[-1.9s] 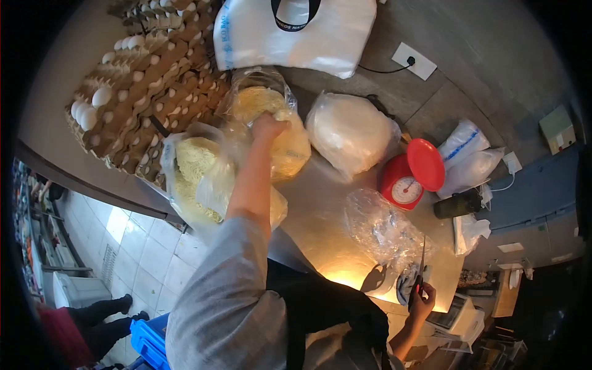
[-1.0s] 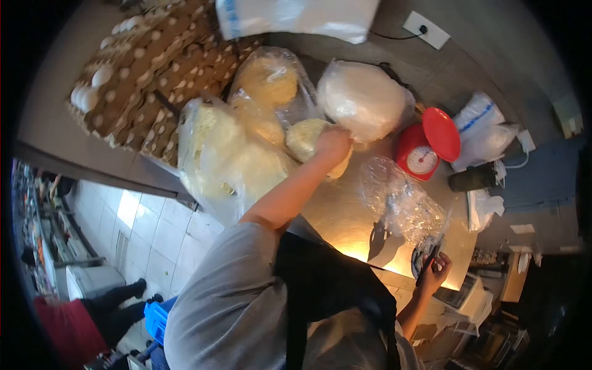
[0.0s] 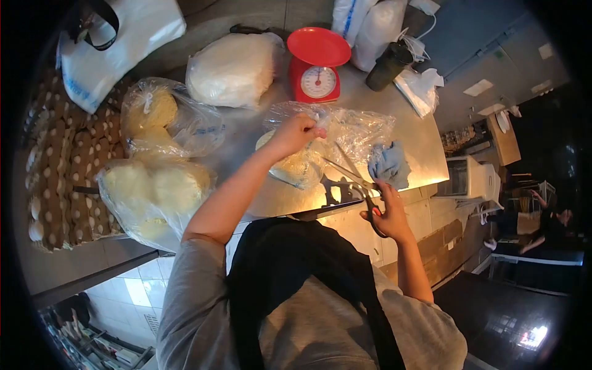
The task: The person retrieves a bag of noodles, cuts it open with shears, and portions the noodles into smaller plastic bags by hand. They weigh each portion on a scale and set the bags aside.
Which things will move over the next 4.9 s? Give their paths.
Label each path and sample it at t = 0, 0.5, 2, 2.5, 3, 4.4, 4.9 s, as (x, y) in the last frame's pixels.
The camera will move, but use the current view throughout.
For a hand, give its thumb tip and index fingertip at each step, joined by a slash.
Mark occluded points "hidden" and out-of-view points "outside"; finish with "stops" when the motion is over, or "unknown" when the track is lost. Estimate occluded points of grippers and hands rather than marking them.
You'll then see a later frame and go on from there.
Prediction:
red and black kitchen shears: (361, 185) (339, 161) (357, 172) stops
small clear plastic noodle bag: (292, 159) (300, 167) (244, 211) (108, 221) (94, 270) (55, 246) (395, 81)
large translucent bag of noodles: (153, 199) (153, 199) (153, 199) (154, 202) (135, 209) (135, 199) (150, 194)
left hand: (322, 133)/(318, 136) (328, 133)/(321, 130) (234, 162)/(222, 155) (113, 213)/(101, 220) (81, 243)/(83, 253) (64, 222)/(64, 225) (71, 210)/(65, 209)
right hand: (363, 212)/(378, 180) (335, 175)/(343, 148) (292, 161)/(262, 171) (166, 151)/(153, 154) (148, 235)/(115, 236) (92, 184)/(96, 182) (433, 128)/(426, 147)

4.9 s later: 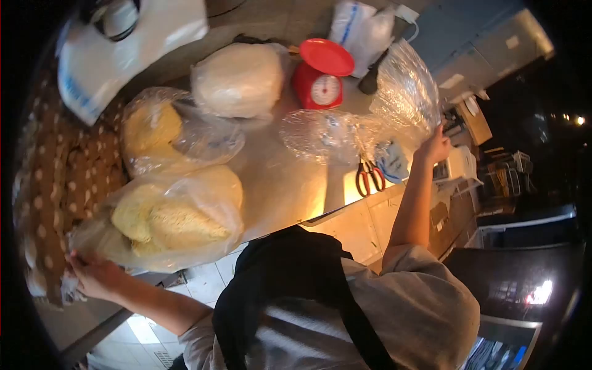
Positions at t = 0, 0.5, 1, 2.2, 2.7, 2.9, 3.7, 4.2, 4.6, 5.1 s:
small clear plastic noodle bag: (406, 89) (383, 119) (376, 122) stops
large translucent bag of noodles: (171, 218) (172, 223) (174, 225) (178, 218) (199, 242) (204, 244) (199, 269) outside outside outside
left hand: (77, 251)/(68, 251) (70, 254)/(72, 254) (78, 235)/(80, 238) (119, 259)/(111, 255) (167, 311)/(163, 314) (159, 300)/(159, 306) (174, 336)/(164, 346) outside outside outside
right hand: (438, 124)/(434, 139) (382, 126)/(402, 121) (225, 224)/(211, 183) (193, 127)/(189, 131) (174, 129)/(165, 128) (180, 144)/(174, 144) (172, 147)/(152, 131) outside outside (440, 236)/(470, 213)

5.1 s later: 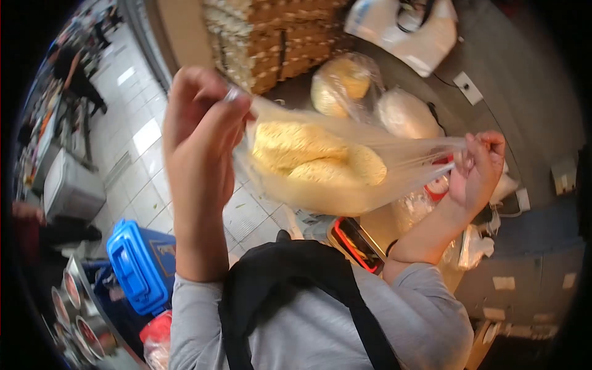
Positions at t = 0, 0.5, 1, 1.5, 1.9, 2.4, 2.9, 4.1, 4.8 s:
large translucent bag of noodles: (319, 162) (400, 126) (370, 111) (368, 123) (368, 134) (371, 123) (383, 120) (378, 117) (369, 129)
left hand: (246, 99)/(223, 87) (395, 77)/(395, 75) (354, 76)/(356, 74) (372, 121)/(372, 105) (372, 111)/(370, 100) (349, 85)/(357, 65) (357, 91)/(369, 68) (348, 100)/(362, 77) (350, 99)/(370, 78)
right hand: (468, 135)/(483, 136) (425, 121)/(429, 114) (352, 120)/(360, 119) (351, 120)/(356, 113) (354, 120)/(358, 116) (361, 134)/(361, 112) (366, 143)/(369, 113) (382, 138)/(378, 119) (353, 130)/(353, 122)

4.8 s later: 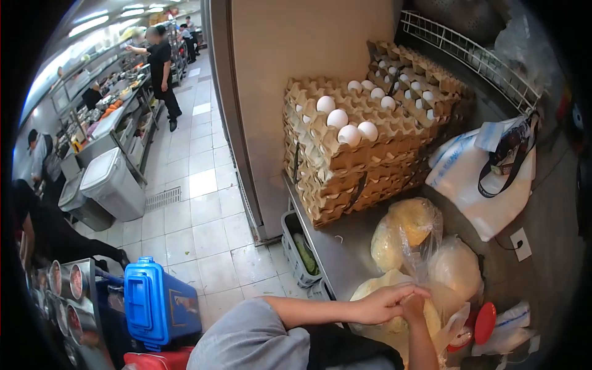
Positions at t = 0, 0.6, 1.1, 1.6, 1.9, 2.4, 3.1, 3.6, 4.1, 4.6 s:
large translucent bag of noodles: (407, 319) (411, 320) (415, 332) (423, 316) (432, 317) (434, 313) (412, 319) (406, 320) (408, 320) (415, 312)
left hand: (399, 310)/(428, 293) (409, 310)/(438, 292) (434, 287)/(458, 252) (417, 291)/(436, 270) (413, 291)/(432, 272) (412, 295)/(432, 279) (413, 292)/(433, 277) (413, 300)/(436, 289) (414, 291)/(433, 277) (456, 259)/(469, 250)
right hand: (396, 299)/(399, 290) (409, 317)/(412, 303) (437, 303)/(459, 286) (406, 319)/(413, 303) (424, 319)/(429, 299) (418, 315)/(425, 297) (432, 315)/(433, 302) (398, 319)/(403, 301) (410, 322)/(415, 308) (384, 345)/(395, 333)

